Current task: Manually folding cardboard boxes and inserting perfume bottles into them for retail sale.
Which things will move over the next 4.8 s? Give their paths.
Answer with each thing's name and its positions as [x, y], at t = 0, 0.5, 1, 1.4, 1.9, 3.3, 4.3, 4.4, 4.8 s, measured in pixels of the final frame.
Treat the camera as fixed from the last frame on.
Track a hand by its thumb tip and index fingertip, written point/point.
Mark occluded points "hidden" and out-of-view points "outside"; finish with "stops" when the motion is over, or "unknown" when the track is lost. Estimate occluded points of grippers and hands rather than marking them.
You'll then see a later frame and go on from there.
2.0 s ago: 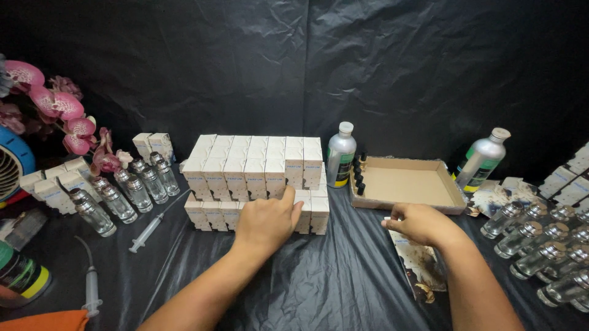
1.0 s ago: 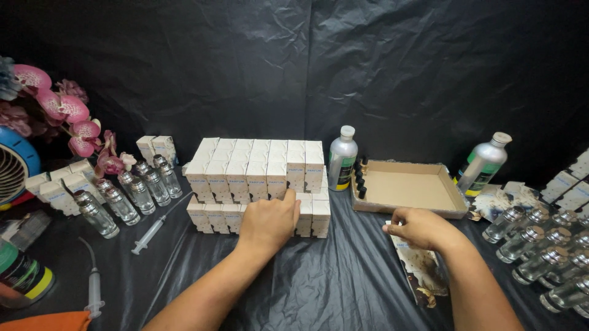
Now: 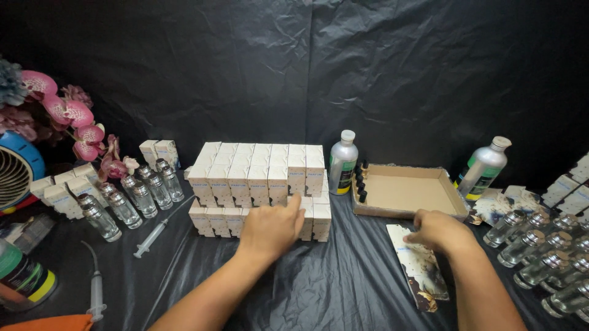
marble-print perfume carton: [420, 267] [420, 267] [422, 262] [430, 257] [322, 241] [297, 227] [302, 234] [305, 237] [301, 233]
left hand: [302, 214]/[295, 203] [317, 261]/[303, 261] [308, 268]/[295, 266] [306, 266]/[296, 264] [301, 250]/[301, 231] [300, 251]/[303, 240] [304, 259]/[309, 247] [305, 263]/[311, 252] [302, 256]/[306, 250]
right hand: [405, 239]/[416, 229] [409, 254]/[415, 227] [413, 250]/[418, 221] [426, 236]/[426, 229] [340, 216]/[342, 221] [301, 246]/[297, 234] [306, 239]/[301, 232] [309, 232]/[304, 223] [304, 253]/[295, 245]

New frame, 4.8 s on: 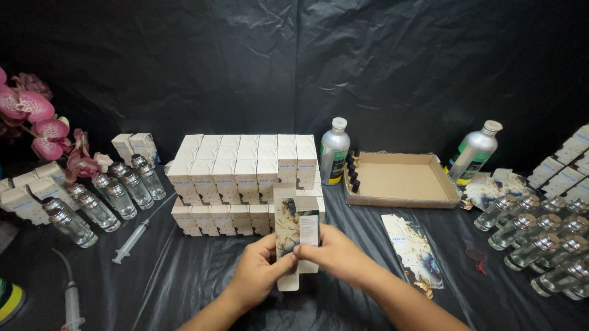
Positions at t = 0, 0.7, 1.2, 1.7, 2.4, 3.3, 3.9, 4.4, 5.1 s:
marble-print perfume carton: [296, 234] [302, 239] [303, 226] [289, 217] [311, 251] [312, 249] [298, 242] [298, 252] [310, 272]
left hand: [297, 254]/[300, 248] [300, 260]/[305, 248] [284, 241]/[274, 231] [274, 230]/[270, 234] [295, 249]/[292, 254] [295, 249]/[291, 240] [290, 249]/[282, 218] [293, 254]/[290, 215] [304, 270]/[308, 243]
right hand: [298, 252]/[288, 244] [303, 238]/[295, 230] [320, 220]/[327, 203] [302, 242]/[300, 224] [304, 236]/[299, 217] [309, 229]/[303, 203] [303, 229]/[320, 194] [299, 242]/[291, 223] [306, 221]/[301, 217]

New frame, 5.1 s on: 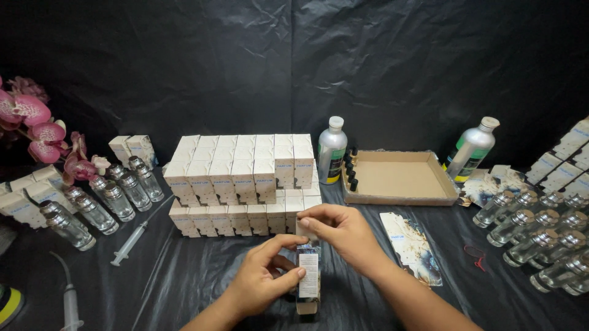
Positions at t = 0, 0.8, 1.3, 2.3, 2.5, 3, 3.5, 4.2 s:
marble-print perfume carton: [308, 273] [307, 276] [304, 275] [305, 276] [303, 274] [301, 273] [300, 269] [295, 253]
left hand: [301, 271]/[306, 244] [302, 274]/[306, 247] [299, 272]/[305, 245] [299, 273]/[306, 245] [298, 271]/[305, 243] [295, 269]/[303, 242] [294, 264]/[295, 237] [285, 255]/[281, 215]
right hand: [303, 222]/[298, 217] [302, 224]/[300, 222] [306, 222]/[298, 218] [304, 225]/[301, 221] [307, 223]/[301, 218] [310, 226]/[297, 219] [311, 233]/[301, 229] [302, 271]/[297, 209]

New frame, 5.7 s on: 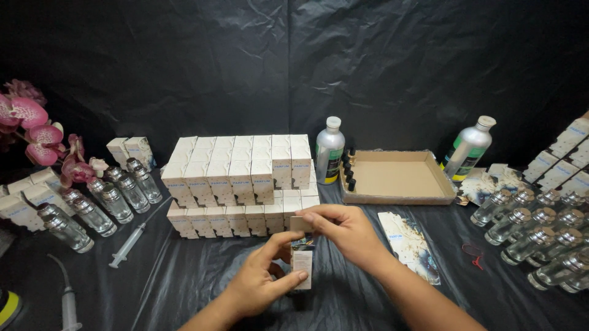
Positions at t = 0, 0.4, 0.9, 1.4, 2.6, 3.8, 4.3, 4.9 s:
marble-print perfume carton: [302, 262] [308, 267] [305, 266] [306, 268] [306, 268] [295, 261] [294, 250] [297, 250]
left hand: [304, 275]/[302, 236] [309, 281]/[309, 244] [306, 278]/[307, 239] [308, 279]/[307, 240] [307, 279]/[307, 241] [300, 274]/[303, 233] [297, 265]/[280, 212] [299, 260]/[281, 210]
right hand: [308, 216]/[297, 216] [299, 227]/[304, 222] [307, 220]/[300, 217] [303, 223]/[300, 216] [299, 225]/[299, 220] [295, 250]/[291, 194] [305, 225]/[300, 186] [354, 195]/[349, 174]

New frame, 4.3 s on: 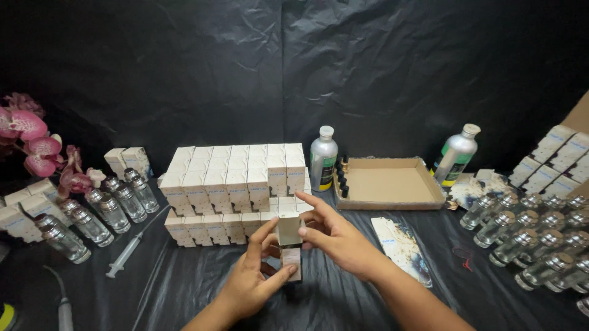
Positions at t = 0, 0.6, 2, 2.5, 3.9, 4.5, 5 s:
small black-capped perfume bottle: [344, 164] [344, 164] [336, 170] [291, 232] hidden hidden hidden
left hand: [292, 269]/[276, 218] [295, 265]/[277, 216] [293, 265]/[284, 232] [292, 266]/[285, 232] [289, 265]/[287, 235] [286, 261]/[278, 231] [283, 256]/[274, 218]
right hand: [300, 230]/[295, 193] [346, 201]/[341, 181] [346, 157]/[342, 146] [294, 220]/[290, 213] [294, 229]/[285, 204] [293, 225]/[281, 223] [288, 241]/[277, 227]

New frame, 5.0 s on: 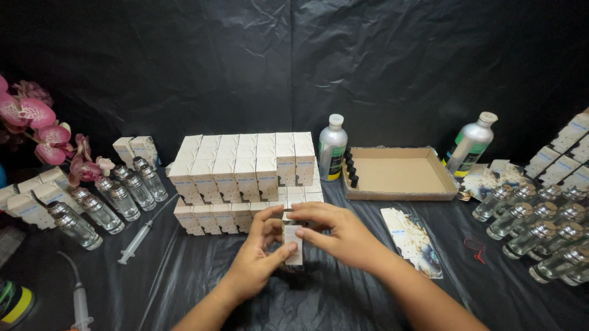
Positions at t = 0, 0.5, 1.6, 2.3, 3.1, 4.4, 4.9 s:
marble-print perfume carton: [293, 241] [284, 229] [292, 183] [293, 180] [288, 180] stops
marble-print perfume carton: [412, 243] [412, 243] [412, 243] [412, 243] [412, 243] [343, 239] [296, 244]
left hand: [292, 247]/[283, 208] [287, 235]/[276, 202] [290, 186]/[294, 171] [291, 181]/[293, 166] [303, 266]/[294, 266] [299, 254]/[304, 248] [279, 234]/[283, 231]
right hand: [298, 232]/[287, 217] [273, 258]/[294, 227] [365, 192]/[363, 172] [372, 196]/[372, 174] [398, 238]/[411, 216] [354, 214]/[351, 210] [308, 231]/[305, 227]

